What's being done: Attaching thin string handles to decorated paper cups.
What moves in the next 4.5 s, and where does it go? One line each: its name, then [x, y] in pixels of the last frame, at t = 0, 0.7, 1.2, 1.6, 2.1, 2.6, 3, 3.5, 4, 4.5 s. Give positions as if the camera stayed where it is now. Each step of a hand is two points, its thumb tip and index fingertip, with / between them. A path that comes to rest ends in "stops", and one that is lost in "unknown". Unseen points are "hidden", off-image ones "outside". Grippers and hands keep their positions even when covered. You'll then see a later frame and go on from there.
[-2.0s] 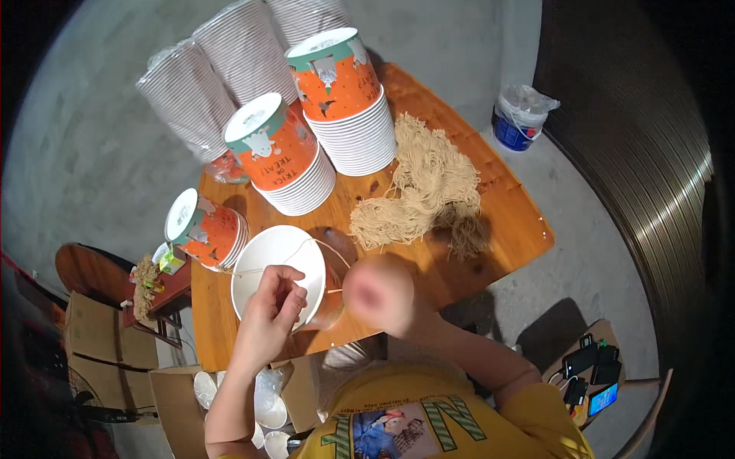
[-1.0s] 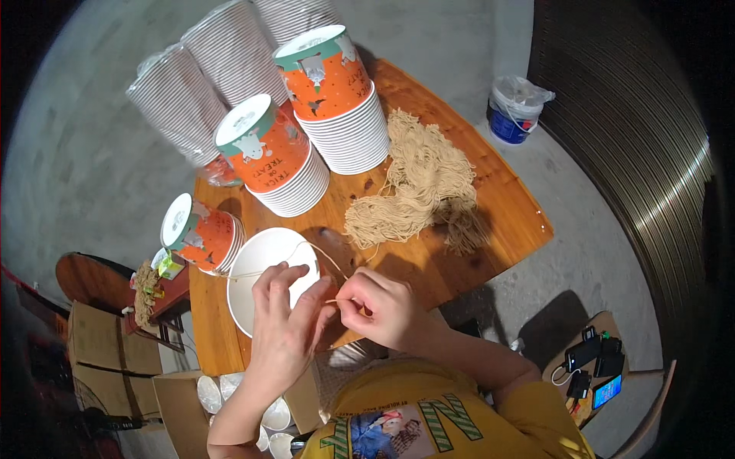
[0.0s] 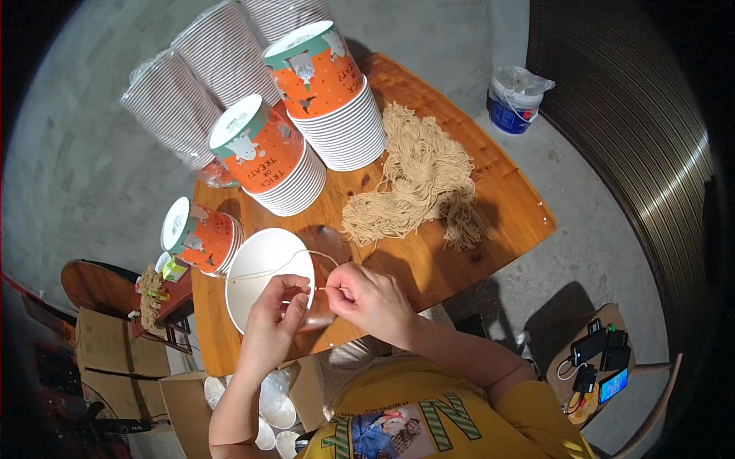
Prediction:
thin tan string: [308, 251] [308, 252] [311, 259] [311, 268] [259, 271] [298, 248] [324, 256] [324, 255] [258, 272] [266, 266]
left hand: [304, 297]/[303, 286] [309, 293]/[311, 289] [287, 271]/[289, 274] [307, 270]/[311, 268] [314, 265]/[317, 264] [320, 267]/[327, 271] [320, 264]/[325, 269] [322, 266]/[327, 269] [317, 270]/[322, 264] [322, 279]/[324, 267]
right hand: [332, 293]/[338, 284] [326, 292]/[333, 285] [339, 274]/[341, 264] [321, 272]/[311, 263] [306, 270]/[297, 269] [335, 256]/[329, 248] [345, 278]/[343, 272] [340, 284]/[345, 274] [331, 285]/[325, 279] [332, 277]/[338, 266]

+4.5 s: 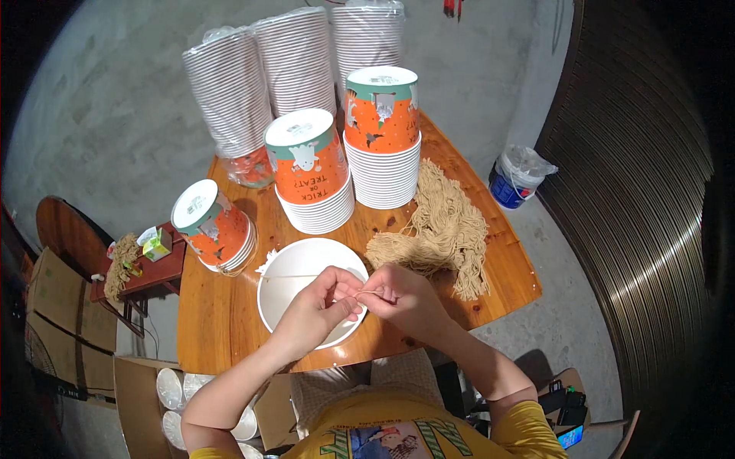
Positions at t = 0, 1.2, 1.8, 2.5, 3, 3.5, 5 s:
thin tan string: [301, 275] [356, 299] [357, 299] [356, 296] [357, 290] [356, 284] [357, 292]
left hand: [356, 300]/[359, 290] [353, 300]/[350, 297] [351, 299]/[349, 297] [352, 297]/[349, 293] [355, 297]/[349, 281] [355, 296]/[346, 274] [359, 304]/[352, 287]

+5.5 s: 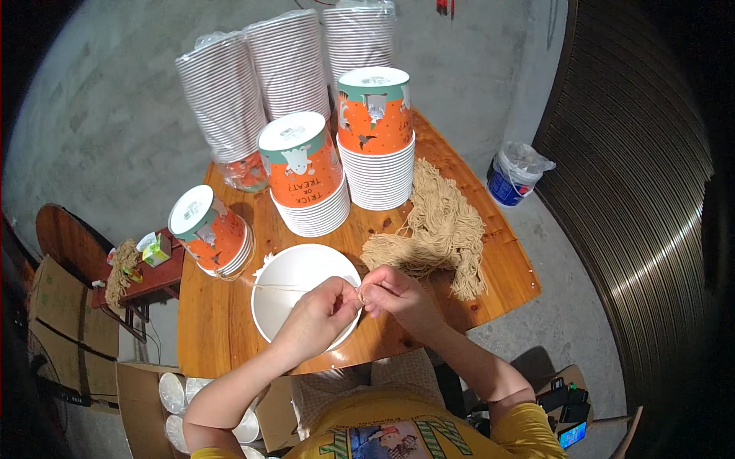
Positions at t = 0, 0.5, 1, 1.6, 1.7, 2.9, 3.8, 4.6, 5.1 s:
orange Halloween paper cup: [305, 296] [305, 297] [305, 298] [308, 297] [308, 297] [297, 289] [303, 275] [307, 273] [311, 272]
thin tan string: [359, 294] [357, 306] [356, 308] [361, 310] [360, 311] [344, 323] [335, 281] stops
left hand: [356, 305]/[349, 304] [344, 303]/[343, 299] [338, 303]/[339, 298] [350, 318]/[346, 311] [351, 317]/[346, 311] [327, 343]/[322, 331] [325, 334]/[321, 329] [313, 330]/[317, 330] [323, 335]/[329, 337]
right hand: [367, 290]/[366, 293] [371, 305]/[372, 305] [374, 317]/[379, 316] [386, 299]/[371, 304] [385, 299]/[371, 304] [360, 333]/[362, 324] [343, 342]/[327, 329] [351, 335]/[337, 321] [340, 341]/[339, 333]

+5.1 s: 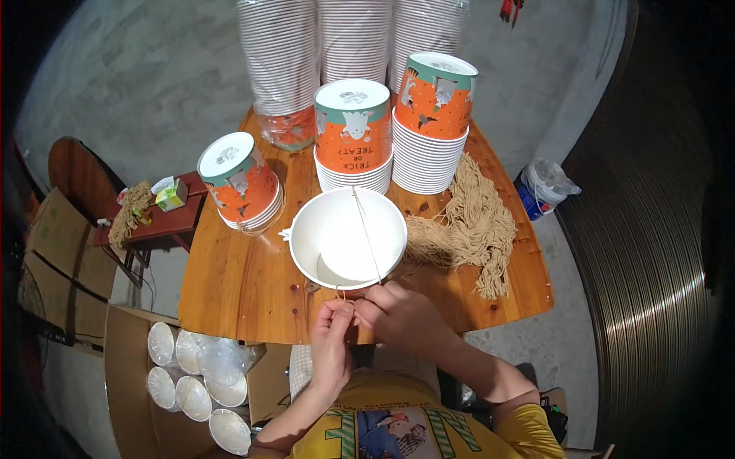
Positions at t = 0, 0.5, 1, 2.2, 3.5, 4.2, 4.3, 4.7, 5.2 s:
orange Halloween paper cup: [348, 240] [354, 242] [356, 240] [232, 174] [244, 184] [247, 180] [249, 178] [240, 177] [240, 177]
thin tan string: [372, 252] [369, 255] [375, 253] hidden [261, 233] stops
left hand: [348, 308]/[353, 311] [339, 296]/[345, 298] [325, 284]/[333, 289] [194, 144]/[195, 133] [214, 174]/[229, 178] [206, 183]/[228, 175] [207, 185]/[226, 176] [177, 207]/[184, 204] [343, 209]/[337, 182]
right hand: [365, 316]/[367, 308] [361, 325]/[360, 319] [364, 324]/[358, 317] [279, 143]/[276, 119] [268, 174]/[274, 169] [266, 194]/[283, 180] [267, 192]/[283, 180] [338, 128]/[345, 109] [342, 112]/[349, 100]

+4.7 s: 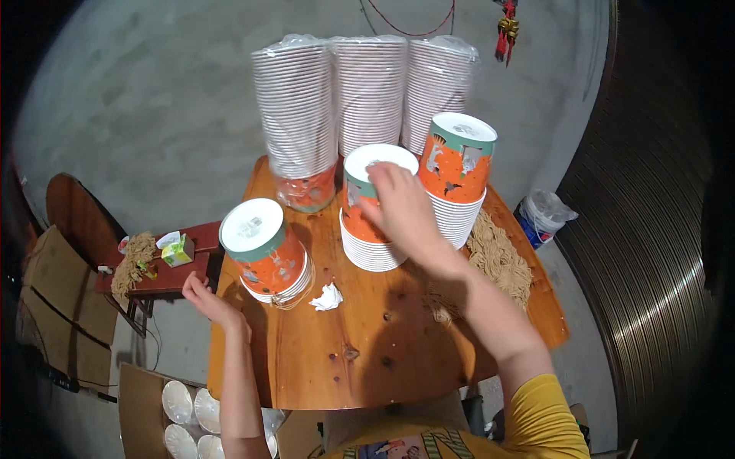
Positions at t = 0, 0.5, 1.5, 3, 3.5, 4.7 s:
orange Halloween paper cup: [377, 193] [370, 189] [387, 292] [376, 301] stops
thin tan string: hidden hidden hidden [443, 331] [467, 356] hidden
left hand: [194, 278]/[199, 273] [367, 274]/[359, 249] [380, 332]/[393, 312] [434, 358]/[441, 340] [393, 419]/[397, 398] [325, 386]/[322, 376]
right hand: [364, 200]/[370, 180] [368, 183]/[374, 171] [485, 303]/[491, 297] [446, 336]/[452, 329] [414, 417]/[410, 411] [401, 379]/[398, 393]

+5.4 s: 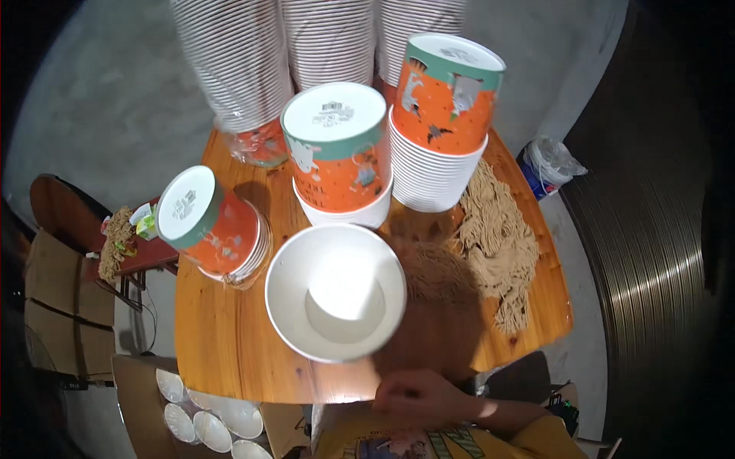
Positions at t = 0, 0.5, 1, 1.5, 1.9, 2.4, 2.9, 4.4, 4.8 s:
orange Halloween paper cup: [335, 293] [335, 293] [335, 293] [335, 293] [340, 291] [323, 296] [320, 294] [328, 302] [332, 299]
thin tan string: hidden [390, 409] [398, 404] [416, 378] [416, 351] [423, 348] [430, 345] [366, 323] [368, 324]
left hand: [315, 422]/[316, 413] [384, 416]/[384, 396] [393, 411]/[393, 396] [388, 387]/[392, 381] [353, 328]/[349, 317] [319, 337]/[313, 311] [315, 331]/[317, 306] [351, 343]/[349, 310] [359, 341]/[363, 313]
right hand: [379, 412]/[376, 410] [403, 411]/[404, 407] [409, 408]/[411, 404] [424, 387]/[426, 381] [424, 354]/[423, 357] [365, 347]/[372, 344] [351, 348]/[356, 345] [376, 327]/[384, 324] [380, 327]/[389, 326]

